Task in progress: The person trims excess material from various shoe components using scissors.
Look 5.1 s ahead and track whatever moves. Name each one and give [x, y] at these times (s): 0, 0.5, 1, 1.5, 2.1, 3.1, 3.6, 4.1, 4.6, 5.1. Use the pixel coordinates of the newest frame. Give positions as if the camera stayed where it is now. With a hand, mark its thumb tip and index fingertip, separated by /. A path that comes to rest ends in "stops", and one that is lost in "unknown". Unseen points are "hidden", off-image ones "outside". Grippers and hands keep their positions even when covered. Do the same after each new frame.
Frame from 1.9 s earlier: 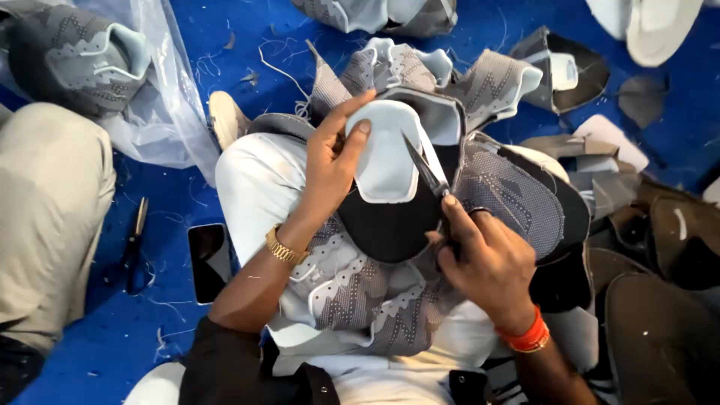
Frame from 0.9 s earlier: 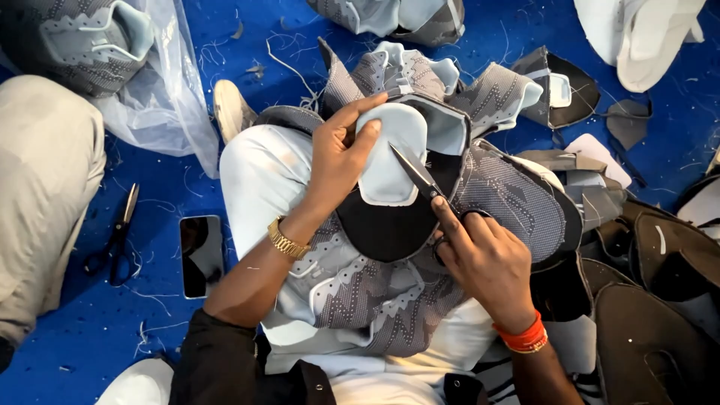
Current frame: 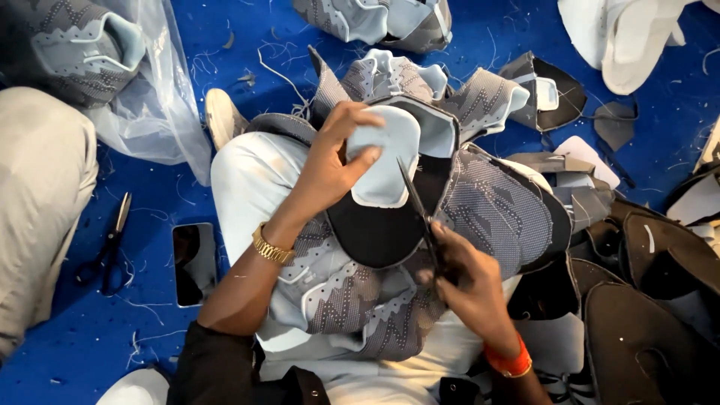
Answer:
black-handled scissors: [429, 227] [418, 218] [396, 214] [411, 216] [419, 224] [412, 223] [409, 218] [414, 217] [414, 217] [419, 220]
left hand: [375, 148]/[378, 116] [381, 154]/[374, 146] [381, 153]/[372, 148] [364, 139]/[355, 118] [371, 143]/[363, 119] [374, 145]/[364, 122] [375, 147]/[365, 123] [374, 148]/[365, 124] [372, 145]/[365, 120] [367, 141]/[361, 116]
right hand: [431, 277]/[439, 227] [440, 266]/[419, 223] [424, 260]/[400, 224] [412, 265]/[413, 221] [399, 269]/[429, 228] [400, 270]/[418, 230] [398, 264]/[417, 222] [405, 267]/[420, 222] [404, 266]/[421, 224] [413, 273]/[422, 230]

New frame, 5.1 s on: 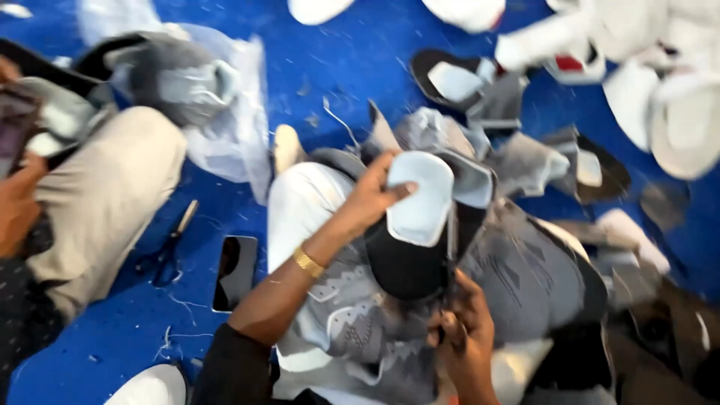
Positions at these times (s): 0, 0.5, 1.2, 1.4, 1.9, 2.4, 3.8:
black-handled scissors: [452, 266] [443, 262] [444, 247] [445, 246] [447, 242] stops
left hand: [415, 186]/[412, 164] [415, 194]/[411, 162] [404, 203]/[403, 168] stops
right hand: [441, 315]/[454, 277] [429, 299]/[448, 269] [424, 287]/[453, 253] [425, 286]/[454, 254] [426, 283]/[455, 250] stops

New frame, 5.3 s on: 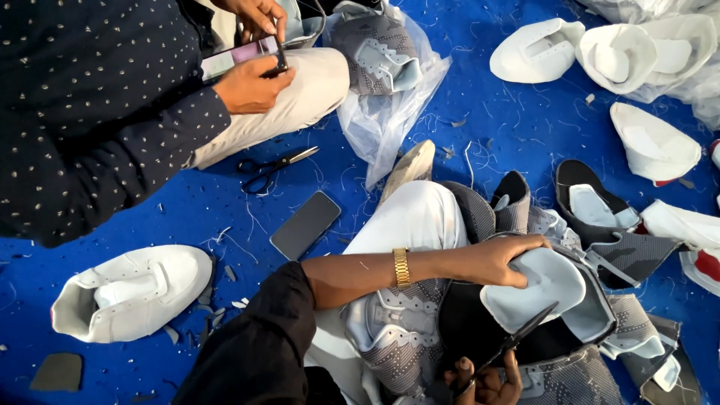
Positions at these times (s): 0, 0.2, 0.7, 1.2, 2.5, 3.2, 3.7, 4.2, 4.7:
black-handled scissors: [510, 343] [509, 342] [507, 341] [508, 348] [509, 366] [501, 345] [499, 346] [500, 348] [488, 356]
grey knit shoe upper with black lining: [525, 304] [525, 304] [522, 302] [522, 301] [525, 310] [516, 297] [516, 299] [516, 301] [548, 275]
left hand: [526, 285]/[551, 258] [525, 283]/[551, 257] [523, 283]/[546, 257] [528, 274]/[539, 252] [449, 296]/[482, 311] [446, 280]/[461, 295] [455, 298]/[458, 300] [476, 313]/[483, 278] [499, 326]/[531, 290]
right hand: [466, 359]/[512, 358] [465, 360]/[511, 357] [464, 359]/[509, 355] [464, 361]/[507, 362] [465, 360]/[503, 358] [459, 358]/[498, 360] [459, 360]/[499, 363] [459, 361]/[499, 366] [449, 378]/[486, 376]

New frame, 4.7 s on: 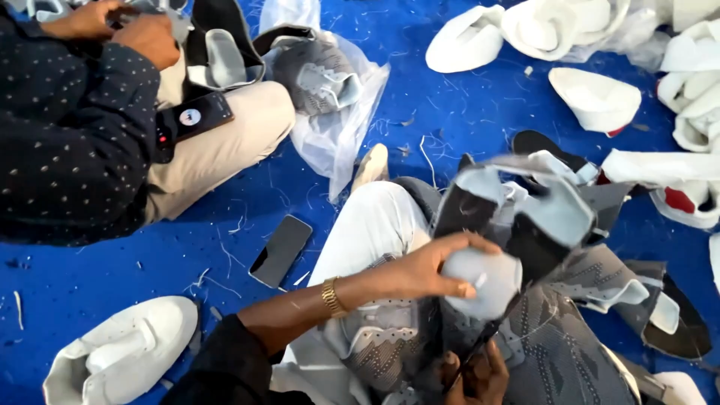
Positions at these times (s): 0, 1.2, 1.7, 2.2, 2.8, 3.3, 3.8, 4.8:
black-handled scissors: [491, 330] [461, 324] [445, 328] [458, 320] [473, 312] [475, 308] [471, 311] [453, 315]
grey knit shoe upper with black lining: [506, 239] [484, 213] [474, 227] [466, 221] [484, 210] [482, 210] [484, 208] [467, 214]
left hand: [473, 300]/[497, 257] [469, 253]/[462, 251] [450, 265]/[447, 261] [441, 257]/[436, 253] [467, 251]/[461, 249] [468, 253]/[460, 252] [465, 242]/[458, 243] [455, 263]/[445, 249]
right hand: [459, 362]/[494, 350] [454, 372]/[464, 338] [459, 374]/[437, 337] unknown

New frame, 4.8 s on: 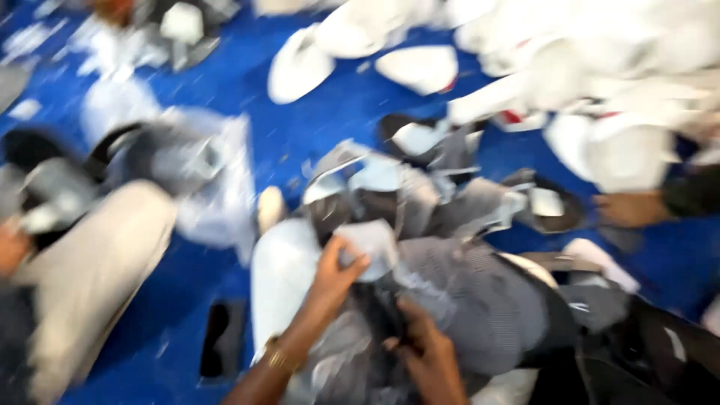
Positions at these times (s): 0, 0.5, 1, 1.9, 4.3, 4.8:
black-handled scissors: [388, 306] hidden hidden [426, 295] [490, 283] [516, 260]
grey knit shoe upper with black lining: [354, 214] [348, 229] [342, 244] [385, 211] [408, 231] [436, 248]

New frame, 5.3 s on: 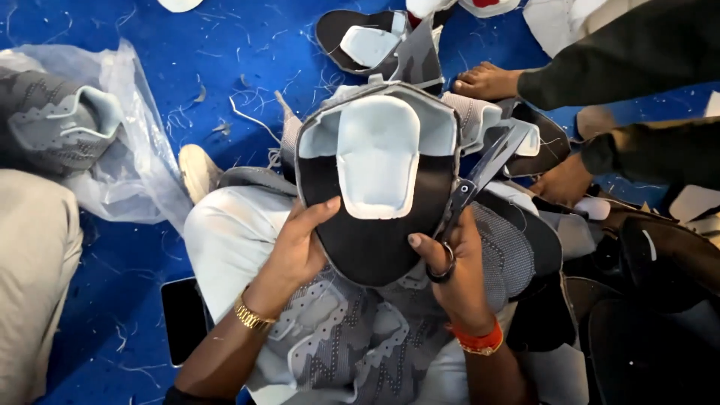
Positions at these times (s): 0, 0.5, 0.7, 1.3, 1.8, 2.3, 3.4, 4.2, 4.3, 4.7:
black-handled scissors: [464, 191] [449, 198] [441, 193] [445, 216] [421, 249] [433, 251] [419, 266] [385, 288] [384, 288] [403, 280]
grey knit shoe upper with black lining: [377, 186] [362, 183] [359, 175] [314, 151] [310, 141] [323, 141] [315, 148] [316, 148] [314, 147] [297, 136]
left hand: [341, 220]/[346, 191] [297, 189]/[349, 190] [316, 200]/[354, 197] [307, 209]/[311, 164] [312, 215]/[308, 168] [319, 210]/[322, 175] [304, 204]/[310, 165] [311, 208]/[309, 156] [309, 211]/[309, 157] [254, 169]/[289, 141]
right hand: [413, 237]/[430, 188] [400, 242]/[417, 193] [402, 241]/[418, 192] [408, 259]/[437, 206] [426, 294]/[435, 237] [436, 305]/[446, 249] [413, 324]/[419, 262] [428, 341]/[387, 290] [424, 343]/[384, 289] [421, 345]/[404, 273]

